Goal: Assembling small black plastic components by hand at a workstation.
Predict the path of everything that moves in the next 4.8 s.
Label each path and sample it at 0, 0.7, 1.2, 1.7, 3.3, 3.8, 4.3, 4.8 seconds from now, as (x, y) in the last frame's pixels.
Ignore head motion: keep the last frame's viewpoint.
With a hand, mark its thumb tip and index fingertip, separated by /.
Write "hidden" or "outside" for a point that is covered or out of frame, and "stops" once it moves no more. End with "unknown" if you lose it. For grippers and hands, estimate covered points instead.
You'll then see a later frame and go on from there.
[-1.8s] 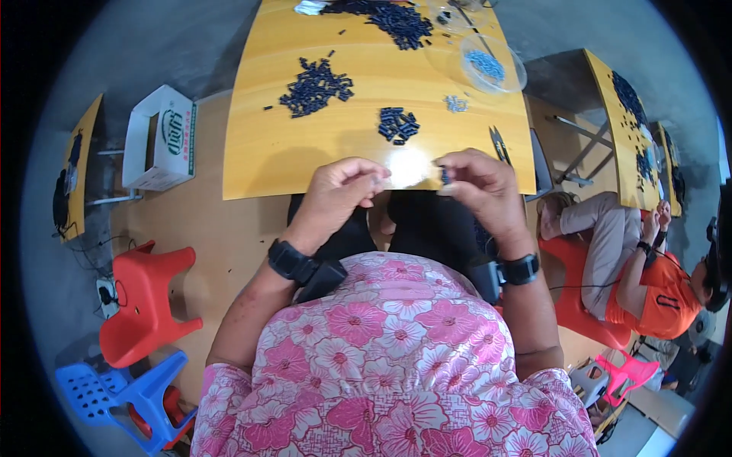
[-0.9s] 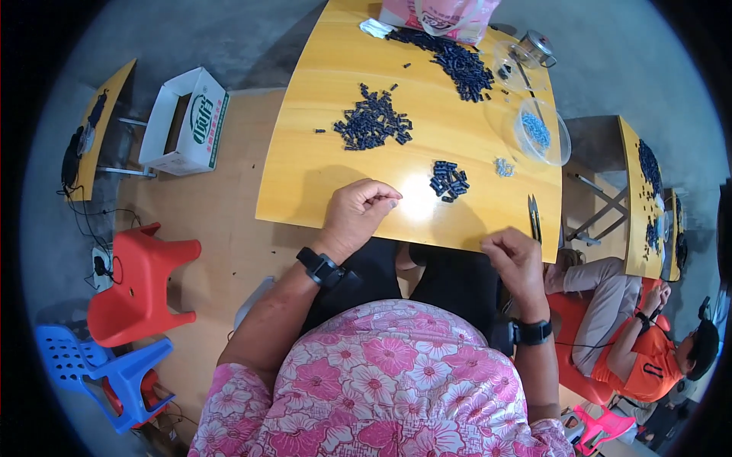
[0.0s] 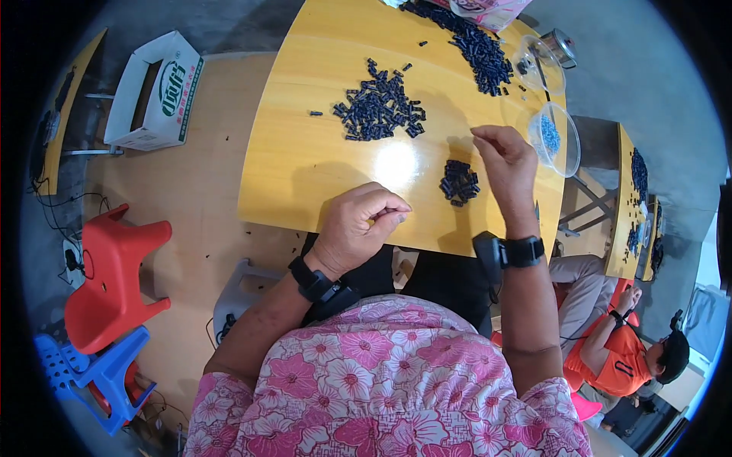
black plastic tube: hidden hidden (435, 189) (431, 212) (418, 217) stops
left hand: (398, 212)/(401, 211) (396, 210)/(399, 208) (398, 210)/(399, 205) (422, 220)/(420, 211) (415, 225)/(418, 218) stops
right hand: (477, 142)/(476, 134) (451, 196)/(452, 192) (441, 194)/(442, 189) (440, 216)/(445, 209) (508, 193)/(510, 187) stops

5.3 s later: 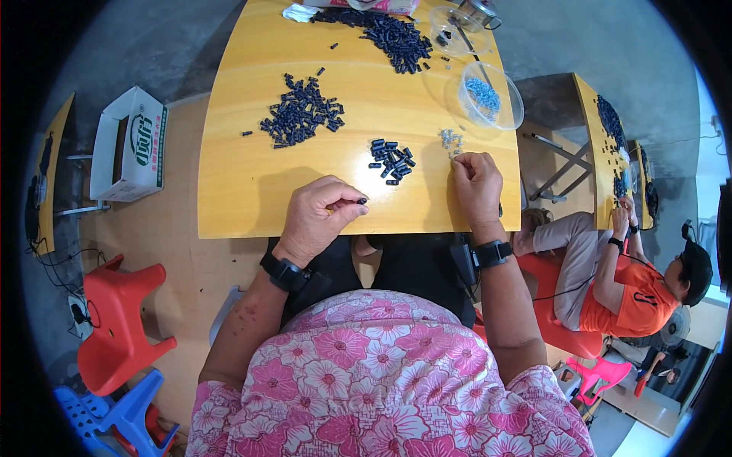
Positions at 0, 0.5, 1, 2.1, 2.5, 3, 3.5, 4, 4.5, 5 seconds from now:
tiny pale blue insert: hidden hidden (452, 165) (450, 169) (422, 178) (371, 193) stops
right hand: (459, 164)/(458, 163) (462, 164)/(460, 160) (460, 168)/(455, 160) (456, 172)/(455, 169) (428, 182)/(427, 177) (381, 195)/(377, 189) stops

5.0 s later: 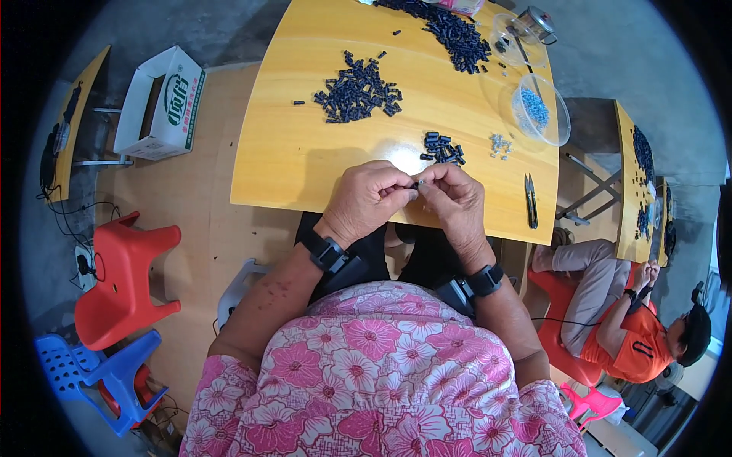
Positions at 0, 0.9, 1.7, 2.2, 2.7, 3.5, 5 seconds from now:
small black plastic plug: hidden hidden hidden hidden hidden (403, 109) (429, 199)
right hand: (421, 188)/(420, 182) (423, 185)/(421, 180) (421, 186)/(420, 181) (427, 190)/(424, 180) (427, 202)/(416, 187) (409, 110)/(409, 114) (435, 204)/(432, 192)

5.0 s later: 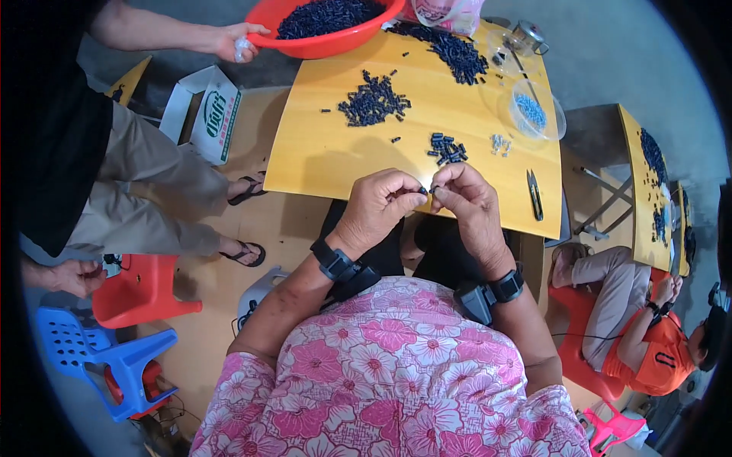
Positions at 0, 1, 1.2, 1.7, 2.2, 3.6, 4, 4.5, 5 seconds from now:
black plastic tube: (422, 191) (437, 225) (435, 224) (435, 227) (432, 226) (426, 206) (423, 200) (423, 196) (418, 188)
small black plastic plug: (433, 190) (443, 223) (442, 221) (440, 225) hidden hidden hidden hidden hidden
left hand: (418, 198)/(415, 193) (430, 234)/(429, 227) (428, 232)/(427, 226) stops
right hand: (439, 193)/(436, 183) (446, 225)/(444, 212) (447, 223)/(444, 210) (449, 227)/(442, 214) (445, 226)/(437, 212) (436, 203)/(430, 198) (431, 196)/(423, 194) (432, 191)/(424, 191) (424, 184)/(420, 184)

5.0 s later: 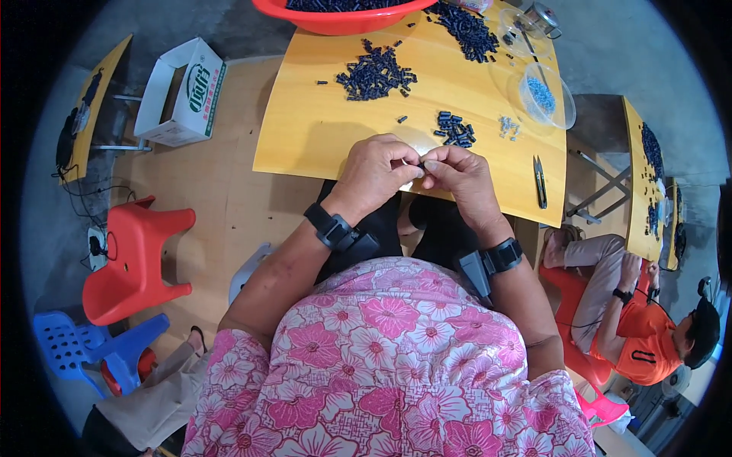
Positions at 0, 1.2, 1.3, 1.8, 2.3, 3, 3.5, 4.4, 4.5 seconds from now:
black plastic tube: (421, 167) hidden hidden hidden hidden (429, 187) (444, 200) (548, 249) (545, 251)
left hand: (412, 171)/(413, 165) (410, 179)/(405, 161) (410, 182)/(405, 167) (414, 190)/(408, 177) (413, 185)/(410, 169) (425, 191)/(425, 193) (438, 199)/(437, 209) (402, 170)/(407, 170) (401, 170)/(405, 170)
right hand: (428, 163)/(423, 163) (353, 182)/(357, 131) (354, 185)/(358, 133) (354, 195)/(358, 137) (357, 189)/(359, 140) (424, 202)/(428, 175) (438, 211)/(445, 190) (543, 255)/(547, 240) (541, 256)/(545, 241)

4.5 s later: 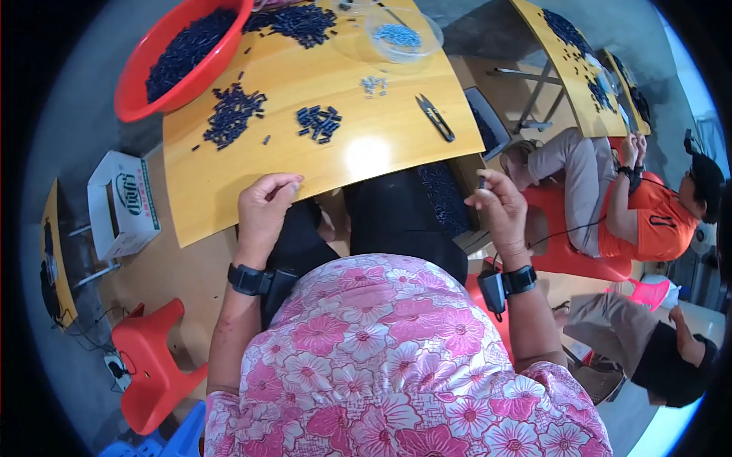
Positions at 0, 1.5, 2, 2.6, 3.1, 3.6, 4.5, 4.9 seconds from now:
black plastic tube: (482, 182) (376, 193) (374, 192) (403, 186) (424, 181) hidden hidden hidden
left hand: (293, 183)/(298, 180) (369, 193)/(376, 198) (373, 201)/(378, 196) (380, 211)/(383, 180) (373, 211)/(380, 184) (292, 185)/(296, 174) (283, 177)/(281, 173) (293, 182)/(294, 177)
right hand: (480, 189)/(477, 172) (374, 204)/(368, 184) (375, 207)/(370, 184) (383, 203)/(371, 187) (427, 190)/(422, 183) (438, 185)/(434, 178) (347, 157)/(341, 150) (350, 166)/(343, 162)

